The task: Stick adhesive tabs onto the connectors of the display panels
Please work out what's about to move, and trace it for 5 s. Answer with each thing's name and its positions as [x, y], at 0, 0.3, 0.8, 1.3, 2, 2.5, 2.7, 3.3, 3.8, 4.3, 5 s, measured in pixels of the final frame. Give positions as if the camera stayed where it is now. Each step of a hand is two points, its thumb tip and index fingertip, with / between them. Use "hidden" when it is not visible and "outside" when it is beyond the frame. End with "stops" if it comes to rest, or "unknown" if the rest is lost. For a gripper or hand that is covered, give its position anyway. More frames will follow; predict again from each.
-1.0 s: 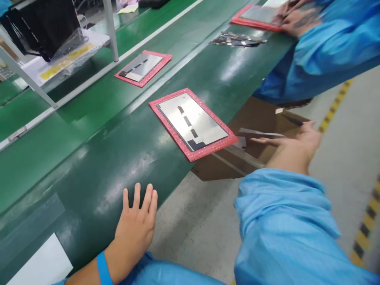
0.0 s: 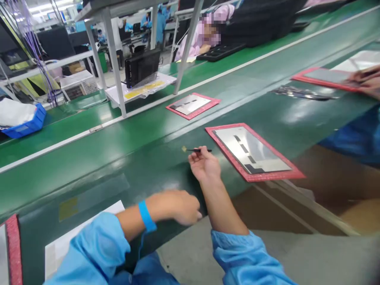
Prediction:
display panel on red bubble wrap: [192, 105] [192, 105] [192, 102] [180, 103] [133, 193] [142, 191] [141, 188] stops
black tweezers: [199, 150] [197, 152] [203, 147] [203, 148] [209, 157] [164, 185] [156, 193] stops
yellow adhesive tab: [184, 148] [177, 152] [182, 148] [182, 148] [187, 154] [149, 196] [145, 211] stops
left hand: [197, 210]/[192, 199] [159, 120]/[154, 116] [179, 102]/[174, 99] [184, 93]/[180, 98] [128, 198]/[131, 195] [128, 209]/[125, 214] [129, 216]/[130, 212] [141, 232]/[135, 214] [143, 233]/[136, 215] [148, 233]/[143, 217] [149, 234]/[145, 214]
right hand: [205, 144]/[199, 144] [201, 145]/[199, 150] [203, 141]/[204, 146] [206, 142]/[204, 144] [214, 149]/[210, 147] [160, 179]/[163, 183] [151, 187]/[156, 189] [146, 193]/[152, 194] [150, 194]/[148, 194] [153, 193]/[150, 194] [150, 193]/[152, 196]

